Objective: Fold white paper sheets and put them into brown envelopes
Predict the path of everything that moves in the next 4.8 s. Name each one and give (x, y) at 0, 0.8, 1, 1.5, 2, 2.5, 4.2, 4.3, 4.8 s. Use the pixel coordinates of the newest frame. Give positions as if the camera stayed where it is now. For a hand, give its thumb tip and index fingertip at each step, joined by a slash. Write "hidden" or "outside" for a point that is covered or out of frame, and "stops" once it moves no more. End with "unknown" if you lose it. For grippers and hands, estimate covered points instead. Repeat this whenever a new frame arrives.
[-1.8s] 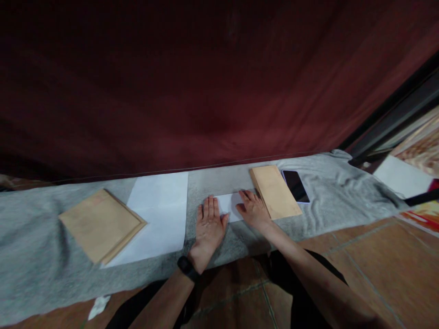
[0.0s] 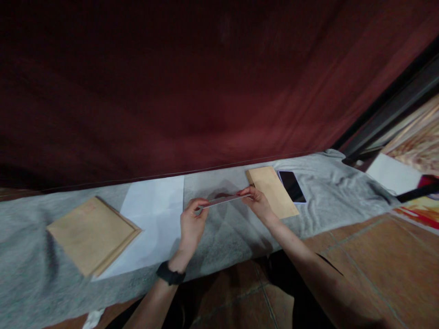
folded white paper: (224, 200) (227, 212) (227, 210) (227, 210) (224, 217) (227, 212) (224, 216) (224, 215) (226, 221)
brown envelope: (92, 235) (92, 235) (92, 235) (92, 235) (92, 235) (92, 235) (151, 203) (168, 200) (189, 201)
left hand: (206, 207)/(208, 205) (204, 232)/(218, 219) (209, 225)/(218, 216) (225, 219)/(220, 204) (215, 225)/(207, 210) (217, 225)/(217, 208) (150, 218)/(145, 216) (172, 214)/(163, 219) (205, 218)/(197, 217)
right hand: (240, 198)/(241, 197) (245, 209)/(235, 204) (229, 217)/(222, 206) (227, 219)/(220, 205) (228, 215)/(230, 199) (222, 219)/(219, 205) (221, 221)/(221, 205) (221, 220)/(221, 205) (225, 201)/(218, 199)

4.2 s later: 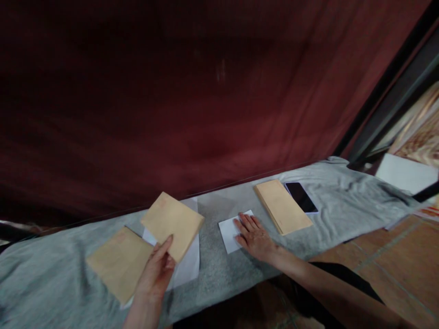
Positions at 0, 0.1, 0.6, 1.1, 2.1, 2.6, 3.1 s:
folded white paper: (239, 231) (238, 230) (243, 220) stops
brown envelope: (172, 225) (186, 220) (205, 219) (212, 220) (217, 230) (214, 228) (218, 233)
left hand: (172, 239)/(168, 237) (191, 234)/(183, 239) (221, 235)/(214, 235) (227, 237)/(221, 236) (224, 247)/(218, 215) (219, 241)/(219, 213) (221, 249)/(223, 217)
right hand: (237, 238)/(235, 222) (236, 237)/(235, 221) (238, 217)/(231, 216) (235, 221)/(231, 218) (237, 230)/(235, 230) (241, 217)/(239, 216) (239, 223)/(237, 227)

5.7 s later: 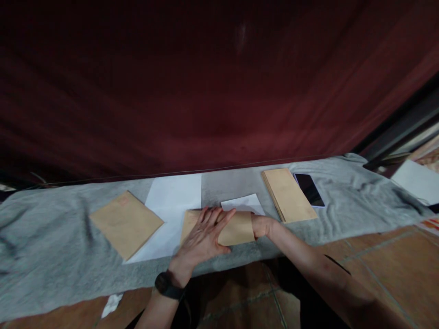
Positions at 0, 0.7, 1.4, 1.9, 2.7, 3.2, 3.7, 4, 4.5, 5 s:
left hand: (227, 251)/(234, 213) (218, 251)/(219, 207) (207, 242)/(210, 206) (228, 247)/(229, 206) (232, 240)/(231, 202) (231, 243)/(231, 204) (218, 249)/(217, 208) (215, 248)/(215, 207) (215, 244)/(216, 207) (213, 243)/(216, 207)

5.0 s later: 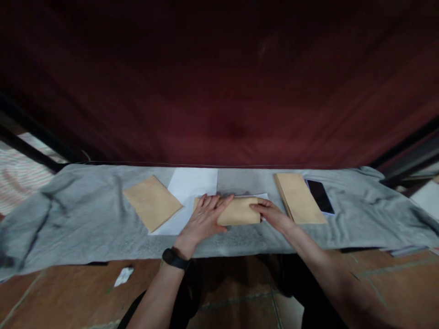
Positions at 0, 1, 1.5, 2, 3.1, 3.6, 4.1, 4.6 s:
folded white paper: (250, 196) (251, 208) (248, 207) (249, 208) stops
brown envelope: (227, 210) (202, 201) (202, 202) (202, 203) (201, 208) stops
left hand: (225, 229)/(232, 197) (201, 214)/(199, 186) (200, 218)/(198, 189) (200, 220)/(197, 189) (253, 242)/(249, 215) (254, 241)/(245, 217) (254, 240)/(247, 216) (251, 238)/(245, 217)
right hand: (251, 207)/(246, 205) (244, 215)/(242, 201) (256, 210)/(257, 197) (256, 211)/(258, 196) (258, 213)/(261, 198) (252, 215)/(249, 203) (246, 208)/(243, 197) (254, 204)/(250, 196)

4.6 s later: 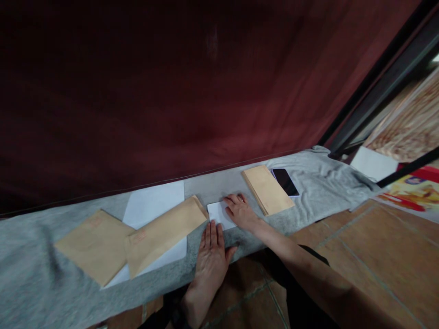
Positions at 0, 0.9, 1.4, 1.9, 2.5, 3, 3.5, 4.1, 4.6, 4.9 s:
left hand: (230, 247)/(220, 226) (235, 224)/(222, 210) (233, 216)/(220, 206) (240, 227)/(222, 211) (235, 240)/(225, 220) (237, 248)/(218, 226) (241, 250)/(219, 227) (239, 257)/(222, 230) stops
right hand: (227, 209)/(223, 201) (233, 212)/(232, 199) (235, 217)/(229, 205) (242, 219)/(239, 204) (236, 231)/(232, 214) (240, 220)/(236, 209) (218, 222)/(211, 213) (228, 218)/(227, 203) (240, 223)/(240, 205) (241, 231)/(246, 208)

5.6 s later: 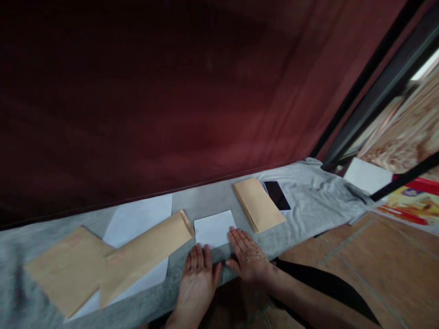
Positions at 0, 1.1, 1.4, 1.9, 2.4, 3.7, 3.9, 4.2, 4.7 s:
left hand: (213, 264)/(207, 248) (214, 239)/(210, 221) (217, 246)/(212, 227) (224, 258)/(213, 235) (219, 269)/(210, 245) (221, 255)/(207, 238) (221, 258)/(204, 244) (220, 258)/(202, 246) (214, 256)/(204, 246)
right hand: (228, 261)/(228, 236) (220, 232)/(220, 217) (221, 232)/(225, 215) (225, 232)/(230, 215) (223, 245)/(221, 227) (222, 230)/(227, 213) (225, 231)/(229, 213) (228, 236)/(231, 217) (223, 251)/(221, 231)

